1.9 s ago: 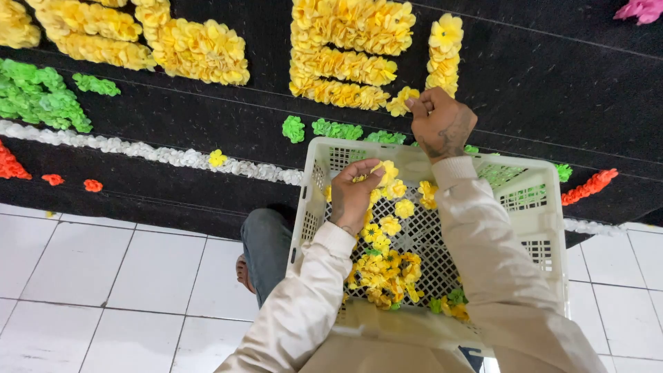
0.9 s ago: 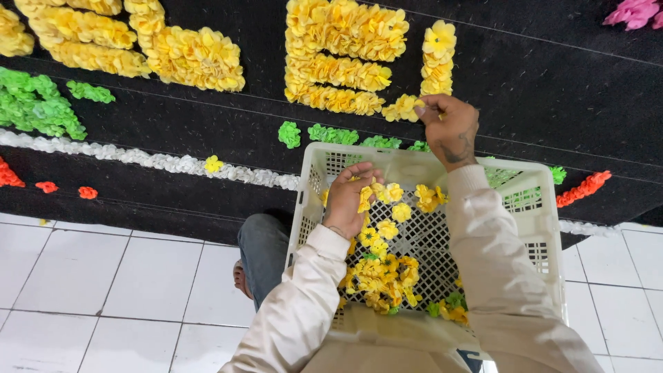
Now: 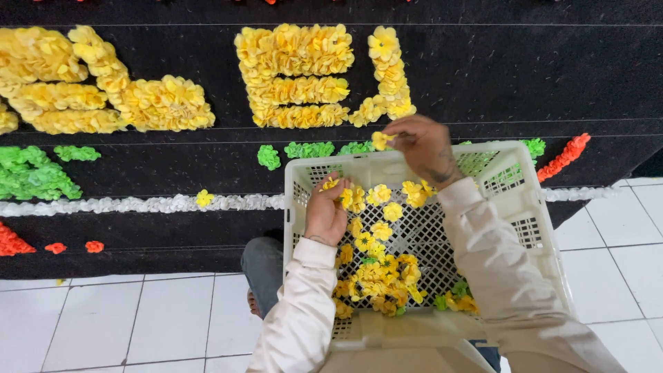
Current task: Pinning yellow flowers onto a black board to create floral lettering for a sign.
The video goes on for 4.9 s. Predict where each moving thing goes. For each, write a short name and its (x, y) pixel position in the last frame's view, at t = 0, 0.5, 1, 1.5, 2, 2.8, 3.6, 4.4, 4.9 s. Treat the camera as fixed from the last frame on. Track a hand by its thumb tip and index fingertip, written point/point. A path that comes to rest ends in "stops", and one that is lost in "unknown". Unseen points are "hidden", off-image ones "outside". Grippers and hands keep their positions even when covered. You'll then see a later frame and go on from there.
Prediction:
yellow fabric flower: (381, 140) (392, 105) (401, 106) hidden hidden hidden hidden hidden hidden
yellow fabric flower: (331, 184) (337, 179) (358, 173) (417, 100) (413, 82) hidden hidden hidden hidden
yellow fabric flower: hidden hidden hidden (355, 179) (357, 175) (420, 82) (416, 78) hidden hidden
yellow fabric flower: hidden hidden hidden hidden hidden (365, 187) (413, 111) (425, 69) (425, 69)
yellow fabric flower: hidden hidden hidden hidden hidden hidden (346, 180) (366, 166) (441, 67)
left hand: (339, 180)/(335, 172) (344, 171)/(346, 166) (352, 176)/(348, 172) (351, 177)/(345, 165) (356, 178)/(349, 166) (359, 177)/(361, 173) (336, 168)/(345, 165) (363, 176)/(354, 162) (387, 248)/(389, 214)
right hand: (384, 140)/(383, 131) (392, 105)/(392, 97) (364, 156)/(371, 165) (419, 99)/(417, 90) (410, 84)/(421, 84) (417, 85)/(418, 74) (415, 119)/(419, 98) (371, 174)/(371, 158) (442, 64)/(444, 61)

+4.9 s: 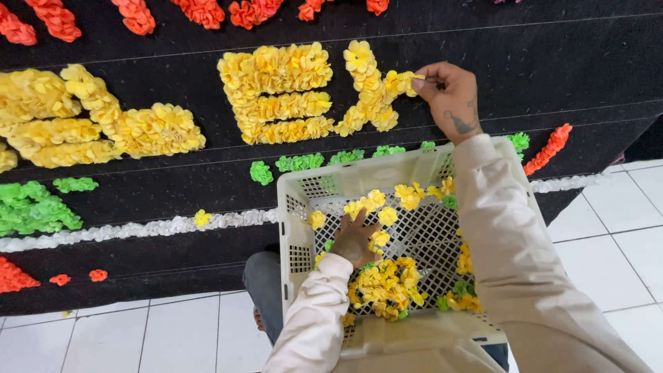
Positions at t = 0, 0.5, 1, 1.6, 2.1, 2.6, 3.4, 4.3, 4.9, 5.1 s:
yellow fabric flower: hidden (383, 117) (383, 117) (383, 117) (388, 150) hidden hidden hidden hidden hidden
yellow fabric flower: hidden hidden (385, 242) (373, 241) (357, 209) (406, 134) (379, 107) hidden hidden hidden
yellow fabric flower: hidden hidden hidden hidden hidden (357, 201) (361, 196) (386, 111) stops
yellow fabric flower: hidden hidden hidden hidden hidden hidden hidden (362, 200) (407, 142) (401, 128)
left hand: (379, 258)/(379, 224) (400, 301)/(396, 276) (384, 242)/(385, 243) (383, 236)/(385, 235) (378, 190)/(367, 180) (367, 195)/(360, 188) (364, 193)/(359, 188) (363, 200)/(360, 195) (392, 269)/(389, 240) (399, 270)/(407, 258)
right hand: (411, 79)/(413, 76) (401, 145)/(402, 157) (389, 256)/(392, 253) (397, 194)/(399, 193) (388, 160)/(394, 153) (412, 139)/(406, 126) (372, 192)/(368, 175) (389, 108)/(400, 104) (407, 144)/(404, 135) (404, 123)/(402, 118)

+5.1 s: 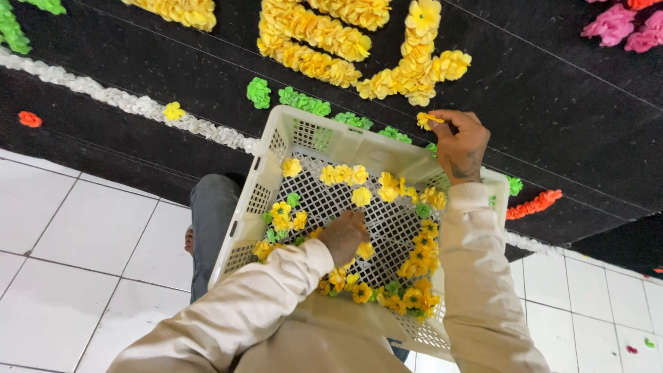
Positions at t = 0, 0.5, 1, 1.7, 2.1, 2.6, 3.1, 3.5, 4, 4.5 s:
large pale yellow flower: (424, 16) (424, 16) (424, 16) (424, 16) (416, 29) hidden hidden hidden hidden hidden
yellow fabric flower: (426, 120) (428, 99) (425, 97) (391, 226) hidden hidden hidden hidden hidden hidden
bunch of yellow flowers: hidden hidden hidden (420, 71) (420, 71) (420, 71) (405, 76) (371, 222) hidden hidden
small bunch of yellow flowers: hidden hidden (382, 86) (382, 86) (382, 86) (382, 86) (382, 86) (382, 86) (359, 161) (356, 184)
left hand: (352, 253)/(365, 246) (363, 218)/(366, 217) (355, 179)/(355, 177) (379, 129)/(369, 120) (420, 40)/(407, 38) (368, 217)/(363, 203) (360, 191)/(359, 188) (375, 114)/(368, 88) (360, 158)/(353, 162) (357, 185)/(359, 176)
right hand: (430, 117)/(432, 111) (428, 99)/(441, 104) (383, 223)/(379, 195) (400, 232)/(394, 191) (407, 194)/(406, 162) (411, 67)/(421, 63) (409, 84)/(406, 71) (388, 222)/(374, 211) (390, 212)/(385, 194) (418, 133)/(409, 127)

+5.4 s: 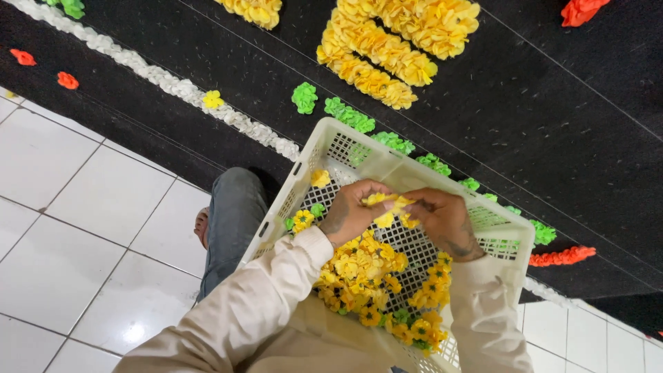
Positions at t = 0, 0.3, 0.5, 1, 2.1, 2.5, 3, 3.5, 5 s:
yellow fabric flower: (402, 203) (454, 161) (456, 148) (453, 133) (450, 133) (452, 128) (455, 126) stops
left hand: (395, 202)/(393, 191) (381, 192)/(379, 182) (382, 196)/(380, 184) (383, 196)/(380, 187) (377, 195)/(383, 179) (378, 195)/(383, 177) (384, 194)/(385, 178) (380, 274)/(392, 240) (459, 146)/(439, 131)
right hand: (404, 205)/(402, 193) (459, 162)/(456, 153) (462, 148)/(459, 140) (457, 134)/(465, 130) (462, 131)/(460, 124) (462, 125)/(465, 121) (462, 124)/(475, 130) (459, 150)/(461, 141) (466, 188)/(461, 178)

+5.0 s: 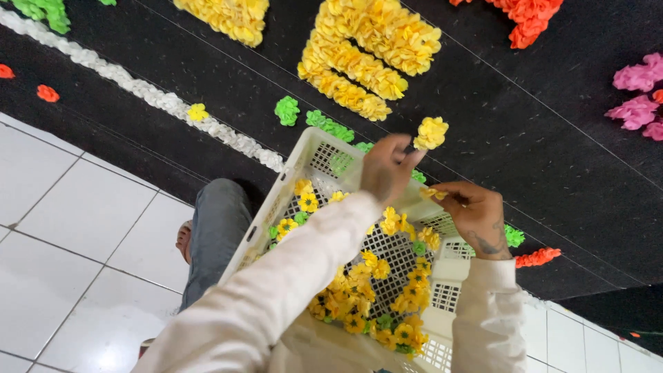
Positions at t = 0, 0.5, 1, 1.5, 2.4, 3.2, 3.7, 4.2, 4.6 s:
yellow fabric flower: (431, 133) (381, 199) (386, 201) (387, 209) hidden hidden hidden hidden hidden
yellow fabric flower: (432, 193) (437, 165) (434, 144) stops
yellow fabric flower: hidden hidden hidden (442, 161) (447, 143) (447, 135) (446, 131) (444, 127) (443, 123)
left hand: (429, 153)/(411, 139) (385, 198)/(380, 199) (385, 202)/(384, 201) (382, 205)/(383, 201) (348, 295)/(349, 275) (349, 268)/(366, 258) (390, 208)/(390, 208) (380, 197)/(384, 187) (357, 175)/(357, 175)
right hand: (438, 192)/(433, 182) (446, 162)/(439, 157) (440, 144)/(452, 147) (453, 157)/(449, 150) (460, 149)/(454, 144) (455, 136)/(461, 137) unknown

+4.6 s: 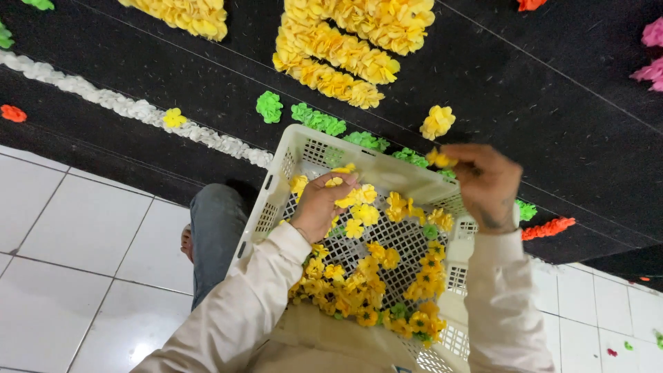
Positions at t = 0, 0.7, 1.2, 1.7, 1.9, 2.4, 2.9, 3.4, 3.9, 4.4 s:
yellow fabric flower: (440, 159) (445, 121) (441, 118) hidden hidden hidden hidden hidden hidden hidden
yellow fabric flower: hidden (361, 201) (369, 207) (443, 125) (440, 122) (444, 115) (444, 118) hidden hidden hidden
yellow fabric flower: hidden hidden hidden (366, 197) (369, 197) (374, 198) (429, 147) (447, 111) (447, 110) hidden
yellow fabric flower: hidden (344, 190) (348, 193) (351, 188) (350, 188) (352, 190) (351, 189) (363, 192) (410, 159) (453, 106)
left hand: (354, 177)/(353, 176) (360, 188)/(361, 185) (364, 192)/(369, 194) (366, 191)/(369, 183) (366, 190)/(369, 184) (366, 195)/(352, 183) (361, 188)/(372, 187) (364, 197)/(359, 183) (360, 183)/(370, 184) (362, 194)/(365, 177)
right hand: (447, 162)/(443, 151) (448, 123)/(453, 116) (374, 206)/(368, 202) (451, 134)/(470, 110) (454, 125)/(451, 121) (448, 111)/(466, 116) (441, 152)/(440, 139) (454, 109)/(457, 105) (424, 160)/(417, 151) (462, 106)/(464, 100)

